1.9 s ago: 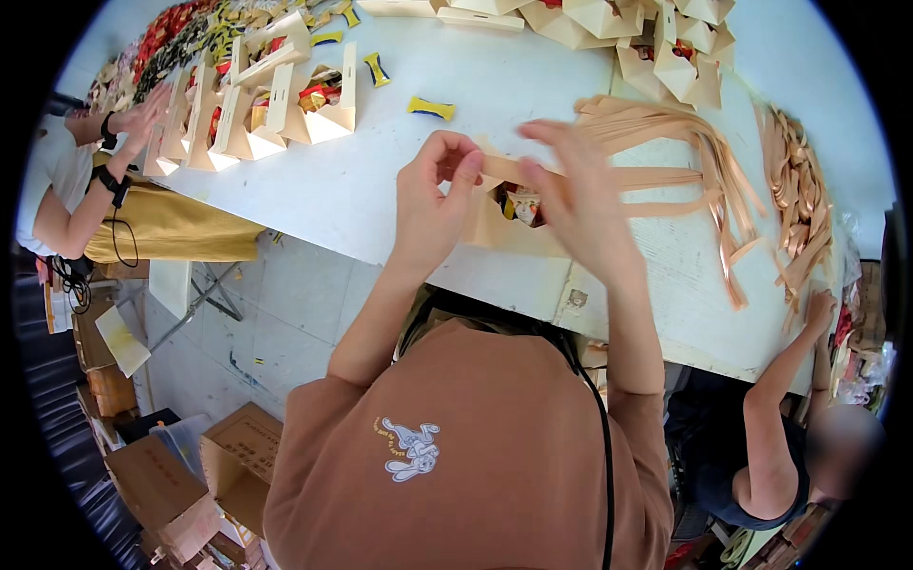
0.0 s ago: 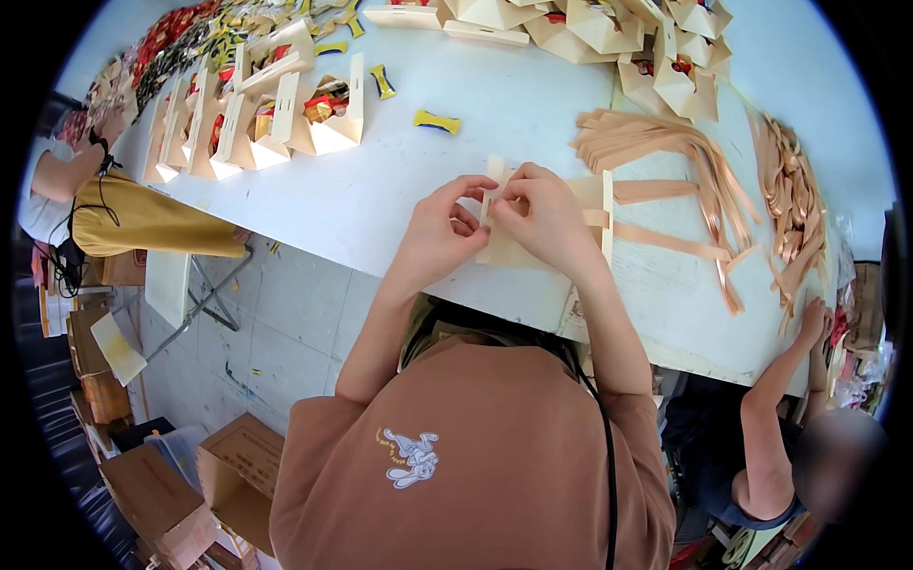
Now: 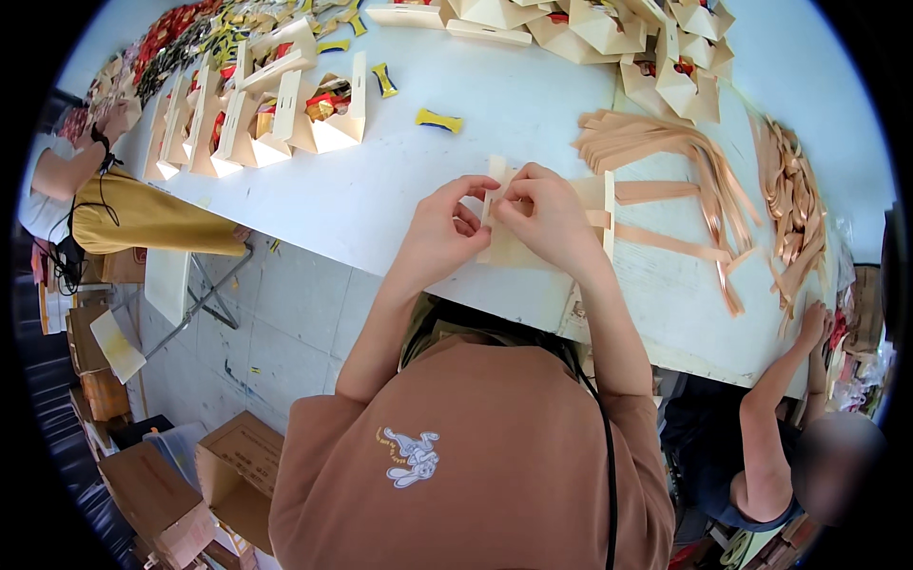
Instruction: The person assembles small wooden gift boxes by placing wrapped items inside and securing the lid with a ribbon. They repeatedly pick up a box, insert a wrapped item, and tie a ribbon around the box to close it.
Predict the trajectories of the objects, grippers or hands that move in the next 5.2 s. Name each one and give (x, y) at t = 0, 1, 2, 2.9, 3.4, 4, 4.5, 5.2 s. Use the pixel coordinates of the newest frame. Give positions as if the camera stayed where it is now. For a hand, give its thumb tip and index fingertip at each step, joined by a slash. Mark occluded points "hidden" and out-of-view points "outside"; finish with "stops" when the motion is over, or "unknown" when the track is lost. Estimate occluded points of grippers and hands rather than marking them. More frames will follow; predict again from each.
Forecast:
cream gift box with sweets: (545, 225) (544, 223) (560, 252) (541, 250) (547, 256) (547, 249) (541, 249) (540, 245)
peach satin ribbon: (596, 218) (539, 213) (554, 207) (565, 211) (568, 222) (546, 252) (535, 249) (541, 243)
left hand: (488, 232)/(494, 185) (424, 189)/(431, 172) (565, 227)/(569, 209) (561, 203)/(553, 194) (556, 222)/(538, 222) (536, 257)/(521, 229) (538, 258)/(521, 239) (540, 254)/(528, 242)
right hand: (501, 203)/(505, 210) (589, 208)/(618, 181) (573, 193)/(578, 160) (613, 250)/(593, 254) (586, 198)/(569, 208) (534, 300)/(585, 222) (514, 308)/(557, 232) (554, 275)/(554, 221)

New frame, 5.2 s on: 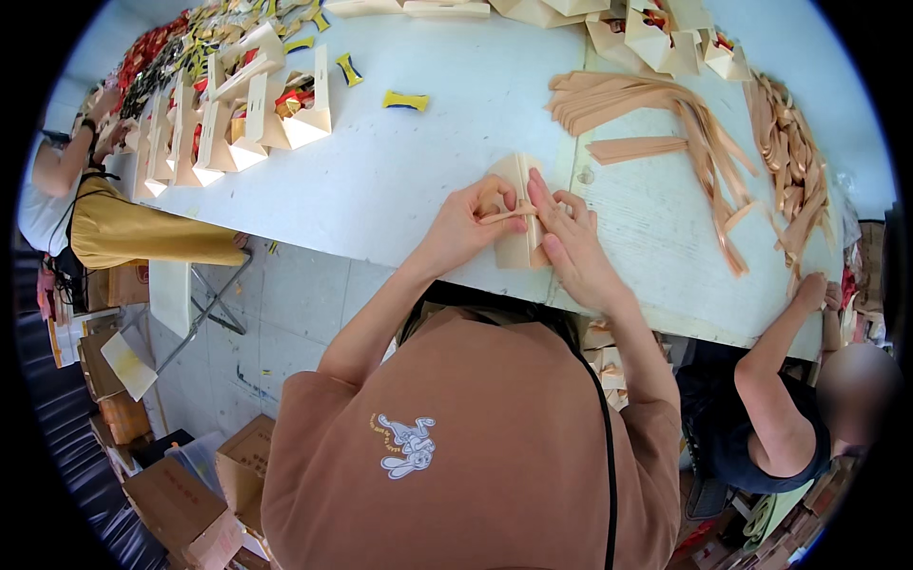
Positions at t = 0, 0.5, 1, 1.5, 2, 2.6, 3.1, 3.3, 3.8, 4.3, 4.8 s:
cream gift box with sweets: (519, 214) (519, 209) (518, 222) (524, 222) (520, 218) (523, 225) (533, 221) (567, 257) hidden hidden hidden
peach satin ribbon: (519, 212) (526, 211) (542, 213) (543, 195) (526, 225) (528, 220) (540, 222) (573, 268) hidden hidden hidden
yellow and blue wrapped candy: (405, 101) (405, 101) (405, 101) (405, 101) (405, 101) (405, 101) (405, 101) (405, 101) (405, 101) (394, 75) hidden
left hand: (520, 223)/(506, 212) (498, 226)/(493, 234) (513, 226)/(532, 219) (521, 211)/(526, 207) (516, 211)/(495, 189) (519, 222)/(494, 201) (499, 226)/(465, 216) (522, 260)/(501, 246) (405, 168)/(402, 151) (431, 102)/(410, 80) (368, 97)/(345, 74)
right hand: (536, 244)/(530, 188) (563, 209)/(550, 195) (575, 216)/(570, 208) (563, 150)/(570, 144) (519, 258)/(531, 227) (532, 231)/(540, 224) (579, 215)/(582, 228) (624, 270)/(630, 282) (675, 265)/(681, 243) (620, 163)/(613, 149) (621, 166)/(616, 155)

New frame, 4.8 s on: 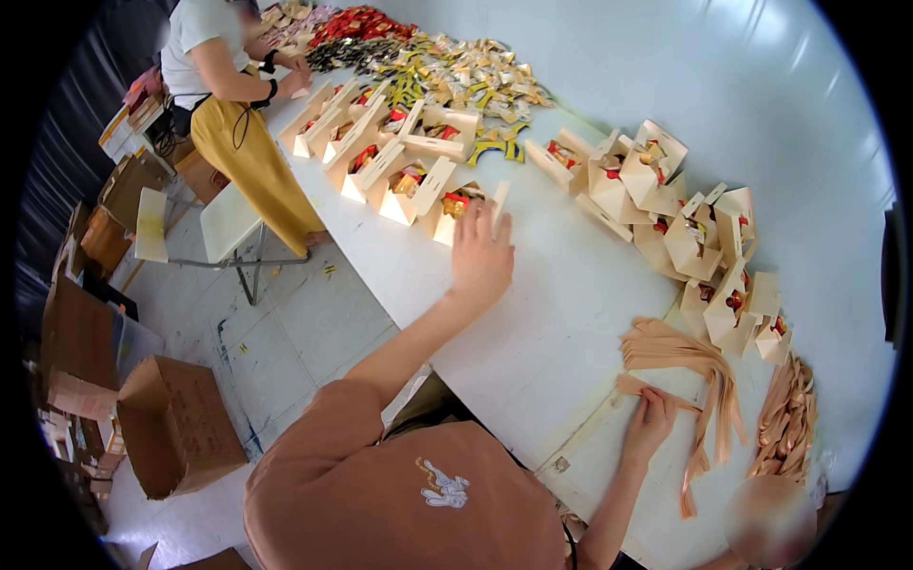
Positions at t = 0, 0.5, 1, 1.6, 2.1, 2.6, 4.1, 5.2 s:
cream gift box with sweets: (465, 212) (465, 212) (467, 210) (462, 223) (528, 303) (649, 297) (649, 308) (649, 308)
cream gift box with sweets: (407, 190) (407, 190) (407, 190) (409, 193) (484, 241) (598, 265) stops
cream gift box with sweets: (362, 168) (362, 168) (362, 168) (364, 182) (424, 243) (559, 228) stops
cream gift box with sweets: (342, 140) (342, 140) (348, 134) (338, 162) (387, 204) (529, 174) stops
cream gift box with sweets: (395, 123) (395, 123) (395, 123) (395, 123) (395, 123) (395, 123) (384, 172) (510, 266)
left hand: (512, 245)/(511, 217) (335, 163)/(321, 150) (366, 160)/(355, 136) (352, 180)/(343, 175) (401, 241)/(395, 232) (541, 222)/(532, 196) (433, 189)/(427, 184) (362, 154)/(352, 131)
right hand: (645, 401)/(646, 392) (579, 373)/(585, 339) (475, 256)/(470, 221) (476, 266)/(465, 236) (530, 358)/(531, 323) (635, 347)/(654, 313) (474, 309)/(466, 271) (575, 419)/(607, 387)

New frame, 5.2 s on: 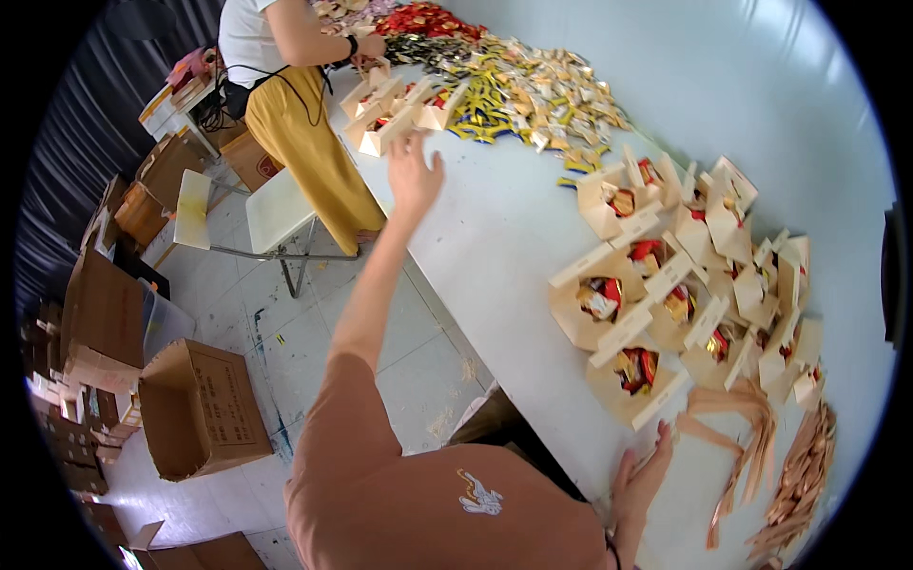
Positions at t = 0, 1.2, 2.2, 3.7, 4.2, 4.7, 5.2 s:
cream gift box with sweets: (635, 375) (624, 366) (633, 339) (647, 420) (641, 421) (646, 428) (648, 430)
peach satin ribbon: (710, 435) (721, 447) (710, 447) (722, 469) (716, 470) (704, 460) (702, 461)
left hand: (438, 161)/(429, 135) (623, 431)/(641, 426) (651, 387)/(652, 377) (648, 398)/(649, 390) (628, 401)/(651, 373) stops
right hand: (632, 452)/(666, 423) (680, 429)/(686, 423) (661, 386)/(653, 386) (691, 435)/(704, 435) (668, 416)/(669, 412) (648, 401)/(648, 404) (649, 400)/(649, 404)

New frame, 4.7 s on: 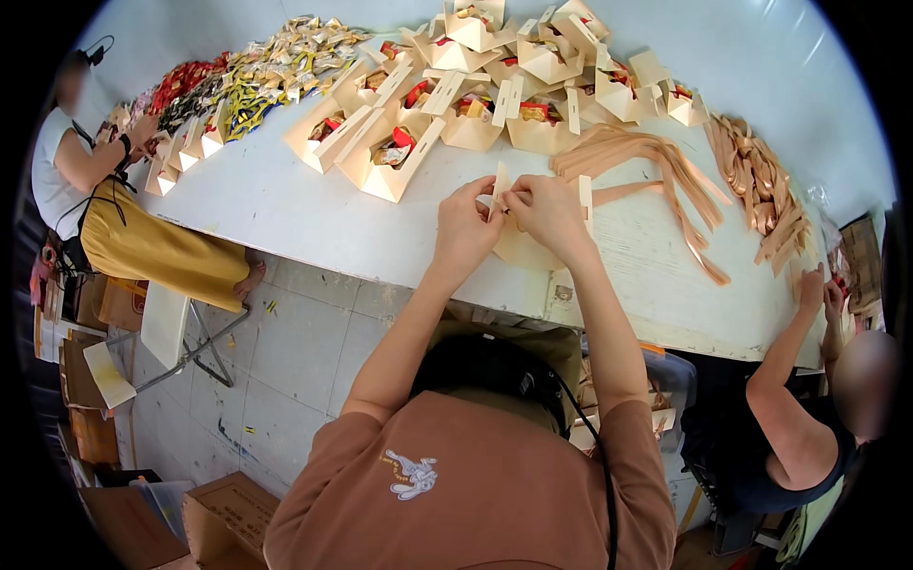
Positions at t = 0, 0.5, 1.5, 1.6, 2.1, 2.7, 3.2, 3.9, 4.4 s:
cream gift box with sweets: (539, 225) (541, 223) (543, 221) (543, 221) (539, 227) (551, 230) (556, 245) stops
peach satin ribbon: (606, 194) (604, 195) (458, 221) (457, 220) (541, 207) (549, 212) (568, 185) (565, 185) (544, 193)
left hand: (499, 210)/(495, 179) (499, 210)/(493, 179) (411, 222)/(411, 202) (399, 224)/(397, 202) (482, 215)/(482, 221) (420, 191)/(430, 199) (572, 198)/(580, 180) (550, 194)/(554, 202) (563, 178)/(570, 190)
right hand: (508, 194)/(515, 200) (507, 192)/(515, 199) (505, 196)/(530, 185) (512, 193)/(538, 179) (616, 235)/(620, 207) (626, 208)/(628, 224) (564, 187)/(576, 178) (606, 161)/(602, 162) (591, 196)/(577, 193)

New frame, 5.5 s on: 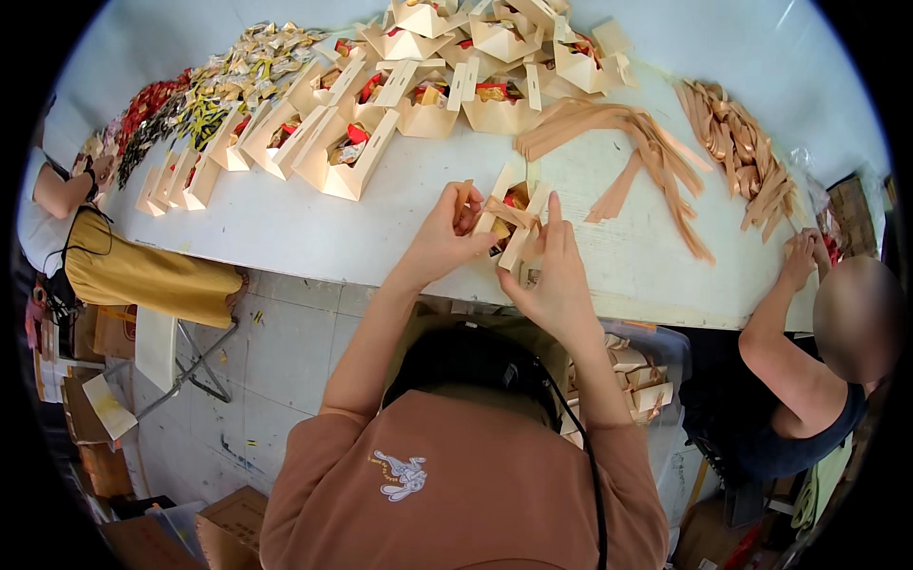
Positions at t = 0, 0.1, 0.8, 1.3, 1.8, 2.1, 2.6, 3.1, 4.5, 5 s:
cream gift box with sweets: (514, 221) (511, 220) (496, 215) (492, 219) (499, 228) (502, 230) (499, 222) (496, 228) (497, 236) (487, 233)
peach satin ribbon: (509, 214) (506, 212) (494, 206) (498, 209) (499, 217) (502, 217) (502, 209) (498, 212) (512, 202) (489, 217)
left hand: (492, 228)/(479, 206) (492, 237)/(480, 209) (490, 217)/(481, 197) (446, 221)/(452, 219) (486, 225)/(493, 182) (485, 234)/(496, 189) (469, 234)/(477, 219) (486, 223)/(486, 217) (491, 220)/(506, 211) (481, 214)/(461, 204)
right hand: (505, 269)/(557, 194) (500, 268)/(546, 198) (502, 236)/(508, 197) (551, 216)/(557, 210) (513, 216)/(512, 198) (519, 214)/(516, 200) (527, 210)/(525, 209) (513, 214)/(513, 207) (533, 185)/(544, 182) (486, 236)/(494, 230)

